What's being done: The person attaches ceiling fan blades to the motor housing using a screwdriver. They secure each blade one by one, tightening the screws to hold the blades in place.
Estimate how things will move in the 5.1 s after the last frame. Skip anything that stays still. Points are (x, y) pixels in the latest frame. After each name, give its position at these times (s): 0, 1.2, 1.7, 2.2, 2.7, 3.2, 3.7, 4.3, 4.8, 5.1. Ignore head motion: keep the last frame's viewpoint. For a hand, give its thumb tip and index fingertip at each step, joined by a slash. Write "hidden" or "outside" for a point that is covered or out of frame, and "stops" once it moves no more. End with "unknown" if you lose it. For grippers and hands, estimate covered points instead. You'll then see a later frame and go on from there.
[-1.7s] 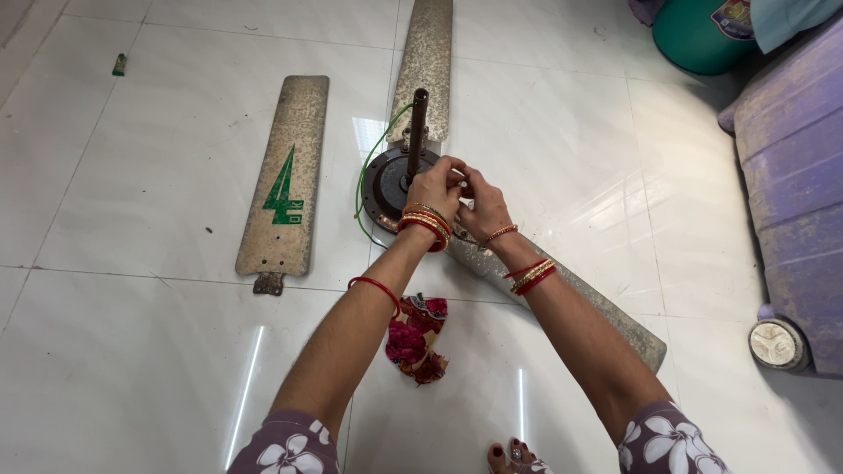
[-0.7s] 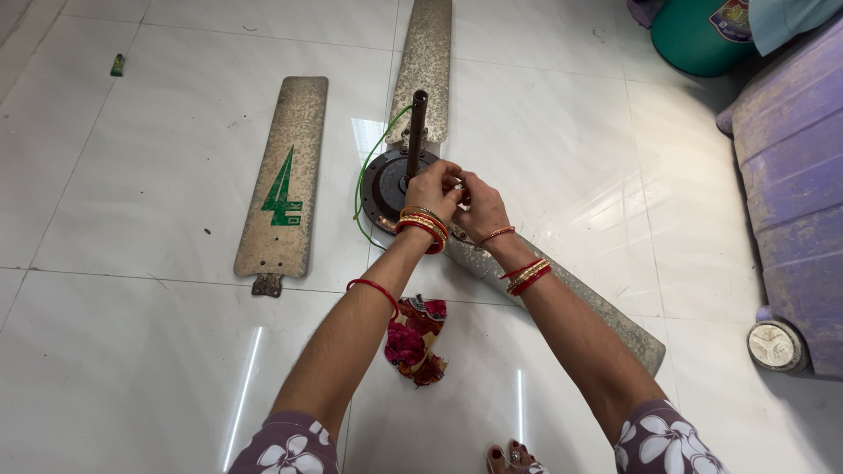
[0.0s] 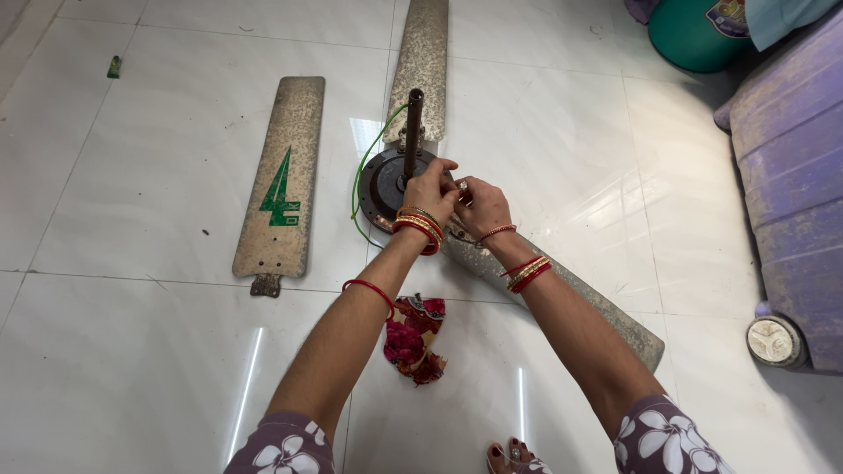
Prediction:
left hand: (454, 191)/(453, 167) (447, 188)/(450, 173) (457, 192)/(455, 176) (449, 191)/(440, 160) (456, 184)/(457, 160) (458, 180)/(461, 159) (461, 181)/(464, 161) (461, 179)/(464, 160) (459, 179)/(461, 160) (469, 181)/(466, 164)
right hand: (456, 200)/(458, 187) (449, 201)/(448, 181) (454, 200)/(453, 190) (448, 203)/(452, 190) (460, 191)/(463, 187) (463, 189)/(467, 186) stops

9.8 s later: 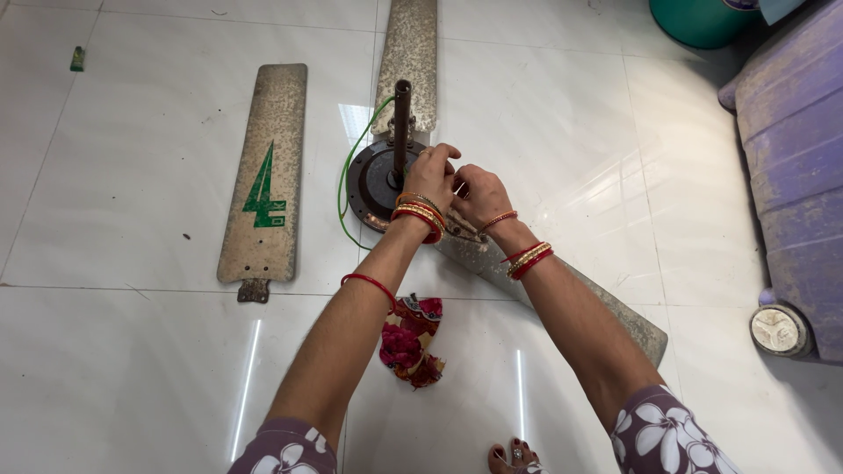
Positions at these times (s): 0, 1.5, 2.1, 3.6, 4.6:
speckled fan blade with green logo: (266, 179) (277, 181) (283, 172) (234, 280) (236, 283)
yellow-handled screwdriver: (456, 180) (330, 252) (331, 235) (353, 238) (411, 271)
left hand: (446, 170)/(454, 152) (262, 258)/(247, 244) (290, 249)/(259, 243) (330, 261)/(326, 257) (362, 328)/(340, 319)
right hand: (451, 192)/(456, 185) (326, 260)/(331, 254) (315, 246)/(319, 247) (366, 249)/(353, 232) (413, 287)/(422, 274)

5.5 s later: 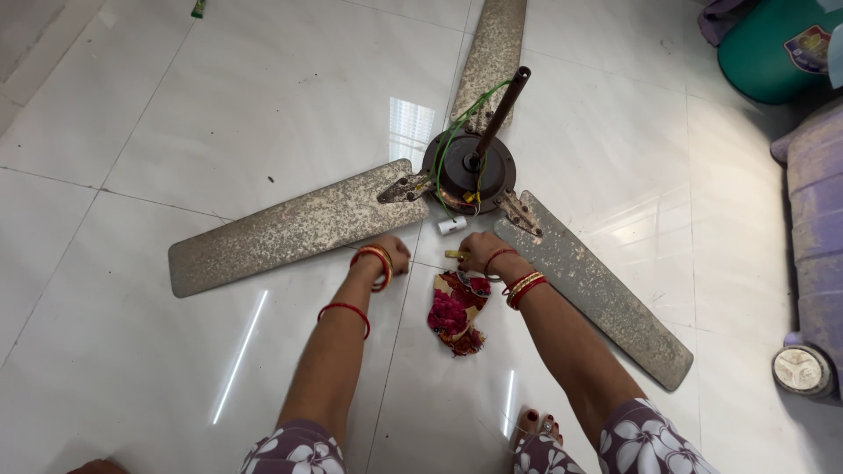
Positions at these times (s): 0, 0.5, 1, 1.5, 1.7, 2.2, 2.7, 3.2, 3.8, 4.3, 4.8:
speckled fan blade with green logo: (303, 228) (303, 228) (298, 238) (284, 245) (266, 251) (277, 237) (284, 229) (301, 237) (296, 241) stops
yellow-handled screwdriver: (454, 254) (452, 184) (438, 178) (446, 177) (447, 175) (453, 169) (463, 149) (440, 130) (443, 161) (436, 163) (429, 173)
left hand: (403, 269)/(407, 258) (406, 215)/(397, 211) (395, 227)/(413, 195) (395, 242)/(415, 214) (396, 240)/(411, 214) (403, 224)/(413, 196) (397, 225)/(416, 199) (408, 234)/(420, 213) (404, 232)/(415, 201) (405, 233)/(420, 204) (402, 233)/(422, 204)
right hand: (461, 268)/(464, 256) (452, 196)/(452, 192) (453, 186)/(447, 180) (454, 186)/(451, 177) (454, 185)/(452, 177) (454, 180)/(455, 173) (464, 162)/(465, 155) (437, 139)/(437, 131) (451, 172)/(450, 164) (448, 172)/(446, 165) (449, 177)/(443, 174)

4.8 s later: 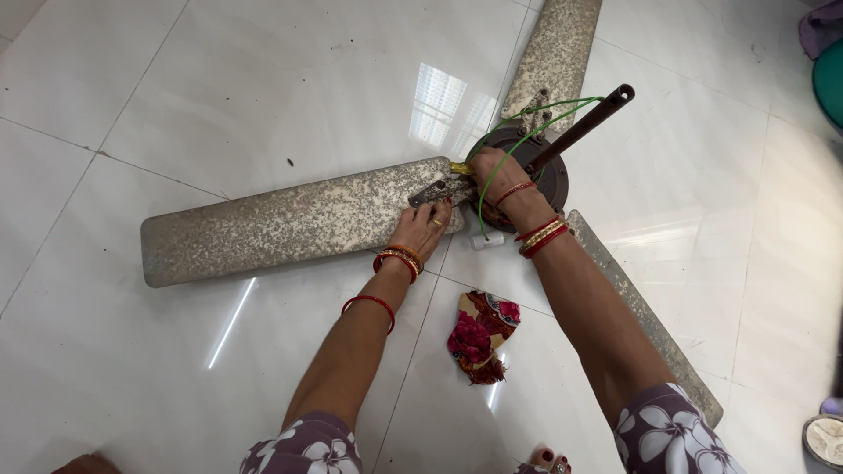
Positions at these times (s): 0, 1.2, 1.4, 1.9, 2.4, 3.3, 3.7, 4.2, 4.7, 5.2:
speckled fan blade with green logo: (306, 221) (322, 228) (316, 225) (318, 225) (309, 221) (314, 214) (318, 215) (307, 200) stops
left hand: (423, 231)/(448, 202) (431, 232)/(449, 206) (429, 228)/(446, 201) (431, 230)/(449, 201) (424, 207)/(431, 181) (447, 200)/(450, 194) (424, 222)/(413, 229) (417, 227)/(408, 218) stops
right hand: (482, 176)/(476, 171) (465, 172)/(480, 169) (475, 174)/(480, 169) (474, 175)/(482, 169) (476, 181)/(479, 174) (480, 180)/(484, 171) (485, 184)/(484, 178) stops

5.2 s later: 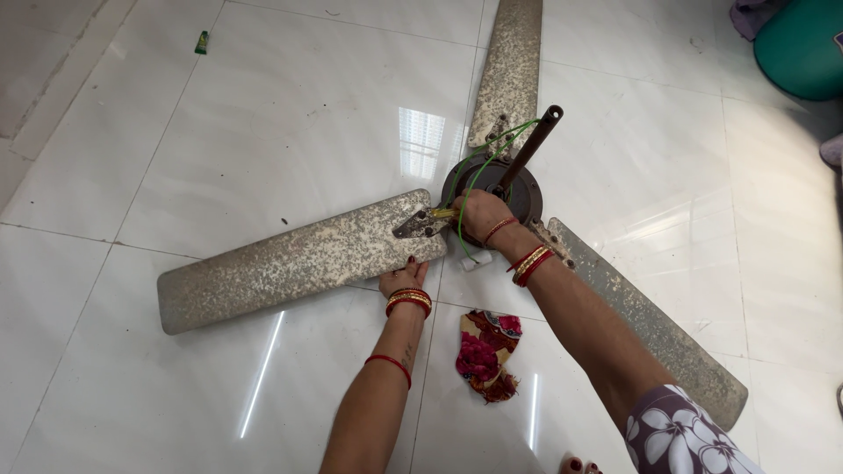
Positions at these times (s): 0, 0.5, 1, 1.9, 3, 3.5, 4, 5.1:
yellow-handled screwdriver: (445, 213) (445, 215) (446, 214) (475, 183) (474, 183) (472, 180) stops
left hand: (413, 262)/(402, 255) (413, 261)/(403, 257) (412, 264)/(401, 259) (438, 259)/(443, 268) (487, 185)/(480, 172) (474, 188)/(470, 178) stops
right hand: (463, 215)/(460, 212) (461, 218)/(462, 212) (457, 222)/(460, 210) (471, 196)/(476, 190) (468, 201)/(473, 186) (467, 203)/(469, 179) (467, 202)/(467, 176) (468, 204)/(468, 187)

